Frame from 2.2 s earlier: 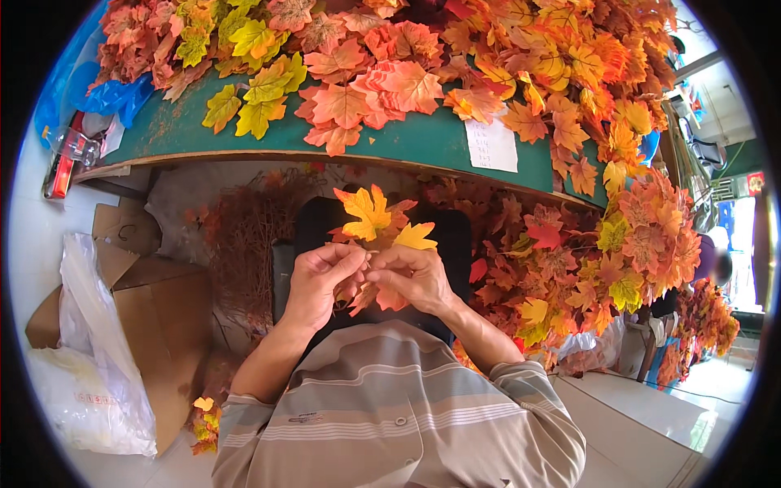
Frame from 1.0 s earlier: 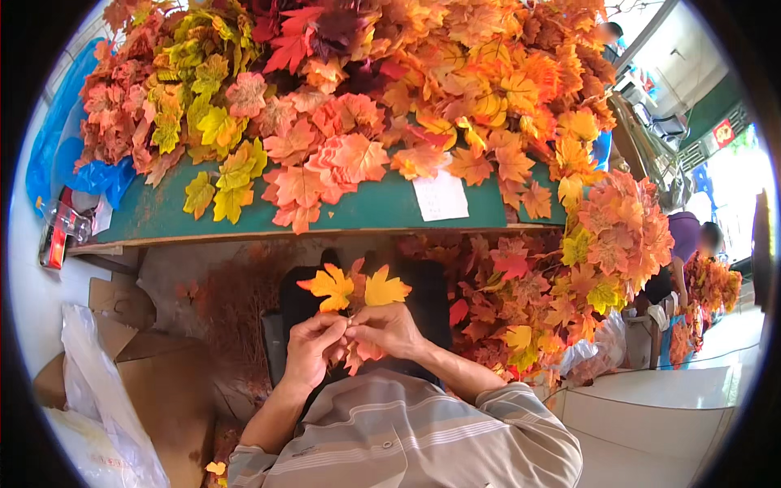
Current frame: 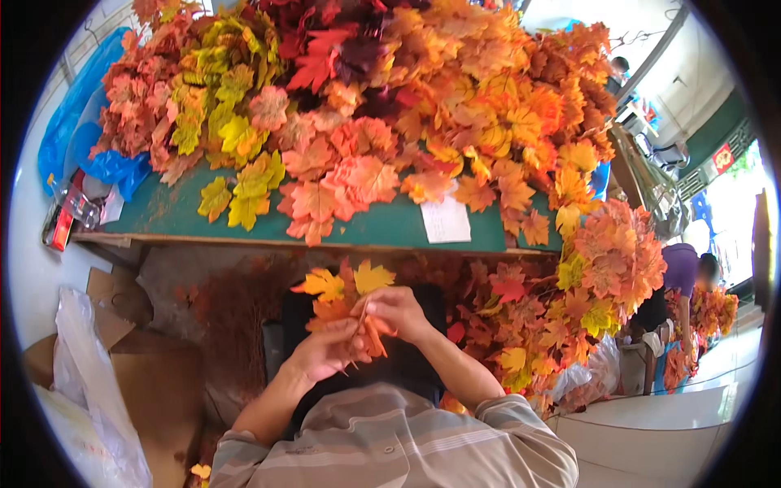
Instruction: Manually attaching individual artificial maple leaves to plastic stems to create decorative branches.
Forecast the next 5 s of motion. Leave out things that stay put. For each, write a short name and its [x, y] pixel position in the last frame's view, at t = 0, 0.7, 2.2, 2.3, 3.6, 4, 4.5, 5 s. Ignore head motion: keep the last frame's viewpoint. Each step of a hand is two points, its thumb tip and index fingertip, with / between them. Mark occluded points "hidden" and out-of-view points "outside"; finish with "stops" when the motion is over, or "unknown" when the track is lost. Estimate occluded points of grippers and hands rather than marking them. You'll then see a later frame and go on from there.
artificial maple leaf branch: [347, 301] [351, 312] [314, 303] [312, 300] [309, 304] [320, 307] [320, 294] [324, 290]
red and purple leaf sprig: hidden [432, 153] [387, 360] [384, 360] [348, 356] hidden hidden hidden
left hand: [347, 319]/[363, 326] [347, 337]/[344, 343] [350, 331]/[348, 327] [349, 332]/[347, 329] [341, 333]/[346, 317] [327, 328]/[342, 332] [324, 328]/[336, 329] [330, 326]/[327, 309]
right hand: [369, 306]/[364, 306] [428, 134]/[431, 134] [363, 338]/[362, 332] [360, 338]/[360, 332] [351, 316]/[353, 315] [364, 318]/[363, 311] [358, 305]/[361, 299] [350, 302]/[352, 297]

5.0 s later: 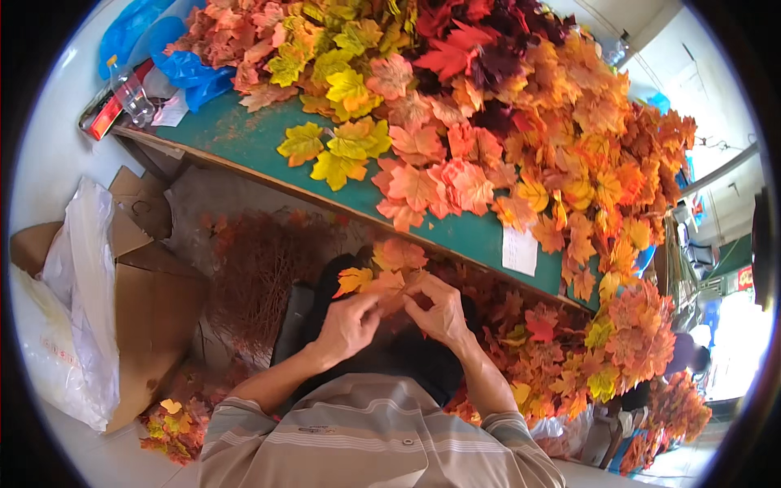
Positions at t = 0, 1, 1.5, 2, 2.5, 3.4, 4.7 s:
artificial maple leaf branch: [386, 276] [377, 277] [376, 280] [361, 270] [386, 277] [388, 292] [401, 298]
red and purple leaf sprig: hidden [368, 280] [363, 281] [332, 267] [356, 283] [357, 346] [368, 330]
yellow-green leaf sprig: [360, 139] [352, 133] [352, 122] [416, 193] [393, 349] [400, 362] [407, 362]
left hand: [379, 312]/[383, 296] [376, 293]/[374, 297] [368, 293]/[369, 297] [346, 281]/[348, 282] [368, 299]/[374, 296] [380, 339]/[378, 337] [384, 351]/[383, 329]
right hand: [407, 295]/[411, 291] [329, 135]/[332, 134] [350, 110]/[354, 110] [449, 185]/[448, 186] [401, 326]/[398, 319] [401, 352]/[409, 341] [406, 343]/[412, 338]

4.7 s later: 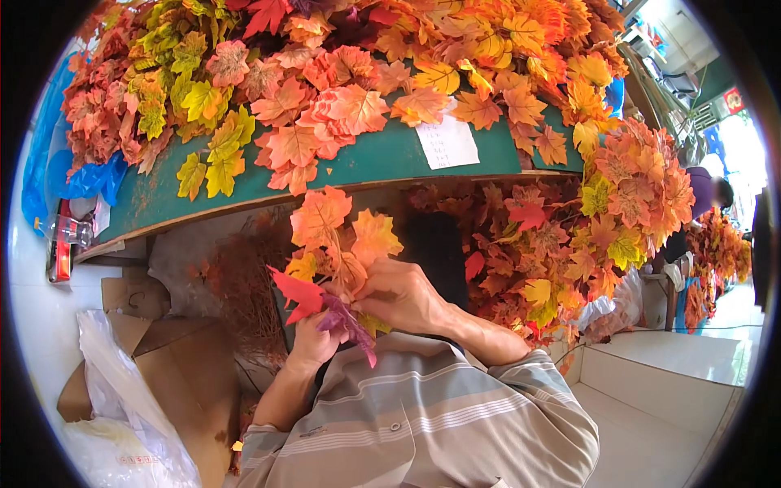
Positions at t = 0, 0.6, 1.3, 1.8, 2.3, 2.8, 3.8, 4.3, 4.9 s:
artificial maple leaf branch: [336, 259] [347, 259] [362, 245] [368, 249] [334, 248] [333, 251] [314, 254] [299, 252] [303, 266]
red and purple leaf sprig: [322, 305] [333, 276] [360, 229] [362, 253] [323, 247] [325, 245] [298, 245] [282, 243] [284, 264]
yellow-green leaf sprig: [370, 322] [372, 314] [385, 285] [386, 282] [359, 271] [360, 275] [335, 269] [326, 259] [336, 261]
salmon-pink leaf sprig: [359, 109] [359, 109] [359, 109] [359, 109] [359, 109] [362, 105] [405, 160] [379, 308] [378, 316]
left hand: [345, 320]/[341, 296] [341, 277]/[349, 279] [340, 295]/[364, 300] [357, 295]/[373, 290] [336, 283]/[347, 280] [338, 286]/[351, 279] [323, 279]/[334, 277] [343, 277]/[346, 278] [354, 290]/[350, 289]
right hand: [360, 302]/[362, 295] [358, 286]/[356, 287] [384, 248]/[376, 250] [378, 255]/[376, 261] [396, 139]/[396, 134] [378, 80]/[381, 90] [424, 146]/[433, 151] [366, 288]/[363, 280] [368, 299]/[367, 291]

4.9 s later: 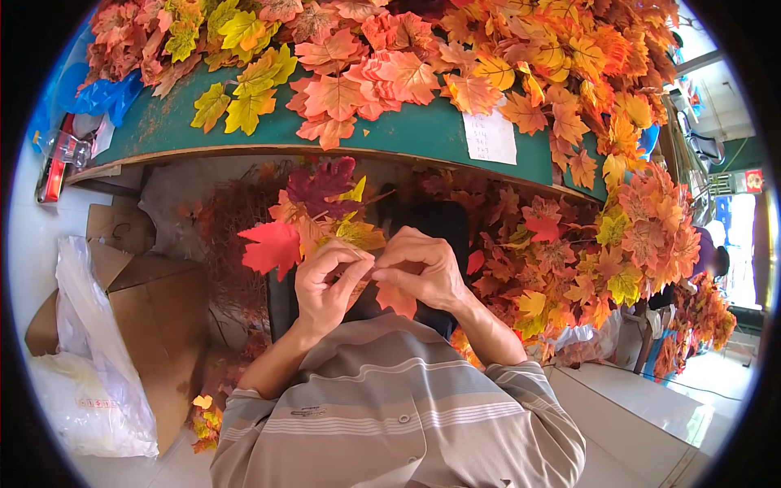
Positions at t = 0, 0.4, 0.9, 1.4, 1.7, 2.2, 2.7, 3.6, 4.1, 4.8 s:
artificial maple leaf branch: [317, 226] [321, 239] [353, 222] [353, 224] [346, 224] [345, 215] [340, 219] stops
red and purple leaf sprig: [298, 220] [300, 239] [352, 188] hidden hidden hidden hidden hidden hidden hidden
yellow-green leaf sprig: [354, 228] [357, 236] [359, 233] [385, 242] hidden hidden hidden hidden hidden hidden
salmon-pink leaf sprig: [384, 294] [388, 297] [375, 279] [337, 240] [336, 235] [334, 227] stops
left hand: [367, 263]/[363, 261] [367, 268]/[367, 266] [364, 277]/[373, 266] [344, 256]/[352, 251] [345, 254]/[354, 248] [341, 244]/[352, 241] stops
right hand: [379, 275]/[381, 266] [382, 275]/[383, 266] [383, 245]/[381, 254] [440, 171]/[429, 165] [443, 47]/[440, 42] outside outside outside outside outside

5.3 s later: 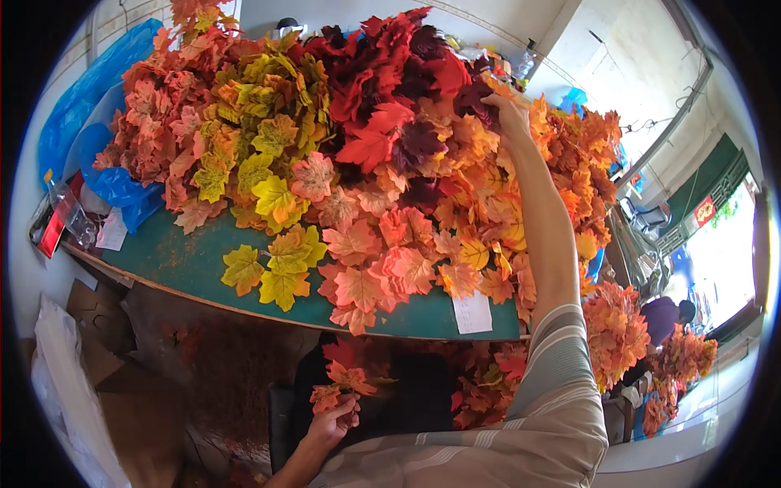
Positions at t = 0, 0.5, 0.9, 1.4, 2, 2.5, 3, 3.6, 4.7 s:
artificial maple leaf branch: [347, 376] [356, 381] [360, 385] [365, 383] [362, 377] [361, 381] [361, 372] [368, 389] [367, 390]
salmon-pink leaf sprig: [339, 386] [349, 391] [353, 393] [357, 391] [353, 385] [349, 379] [359, 372] [368, 401] [374, 410]
red and purple leaf sprig: [464, 85] [441, 225] [433, 223] [444, 229] [455, 205] [483, 268] [422, 395] [415, 436] [400, 446]
red and purple leaf sprig: [451, 76] [426, 225] [417, 218] [424, 219] stops
left hand: [349, 399]/[355, 396] [358, 404]/[363, 401] [362, 407]/[368, 404] [366, 406]/[371, 403] [362, 399]/[368, 395] [358, 396]/[365, 389] [375, 390]/[375, 385] [389, 406]/[384, 406] [393, 417]/[391, 416]
right hand: [483, 95]/[486, 101] [483, 244]/[479, 227] [459, 252]/[457, 236] [456, 220]/[459, 213] [481, 202]/[480, 202] [513, 261]/[510, 262] [430, 404]/[433, 400] [402, 415]/[402, 410] [399, 424]/[396, 421]

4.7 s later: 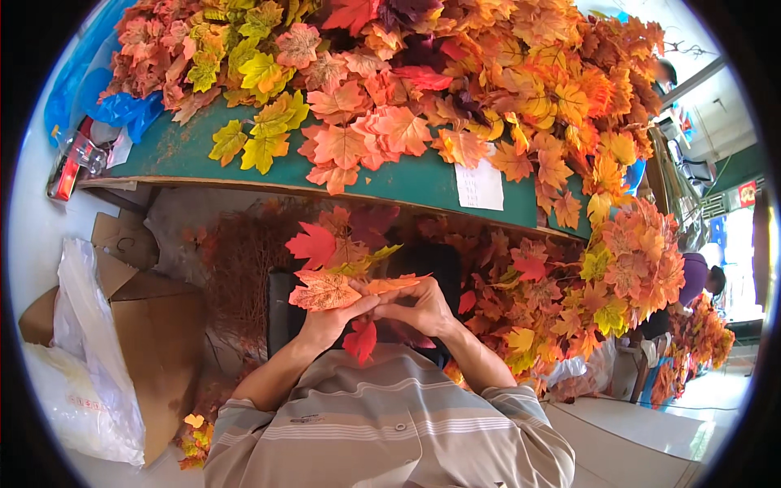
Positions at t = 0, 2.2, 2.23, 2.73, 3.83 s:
yellow-green leaf sprig: [370, 259] hidden hidden hidden [395, 249]
red and purple leaf sprig: [376, 337] [350, 274] [348, 273] [338, 268] [339, 252]
peach and yellow leaf sprig: hidden [454, 127] [453, 127] [446, 124] [393, 325]
left hand: [372, 298]/[370, 297] [344, 286]/[348, 286] [343, 286]/[347, 286] [337, 283]/[341, 281] [338, 269]/[341, 270]
right hand: [379, 308]/[376, 305] [451, 139]/[464, 144] [451, 138]/[463, 142] [456, 133]/[460, 136] [403, 310]/[401, 298]

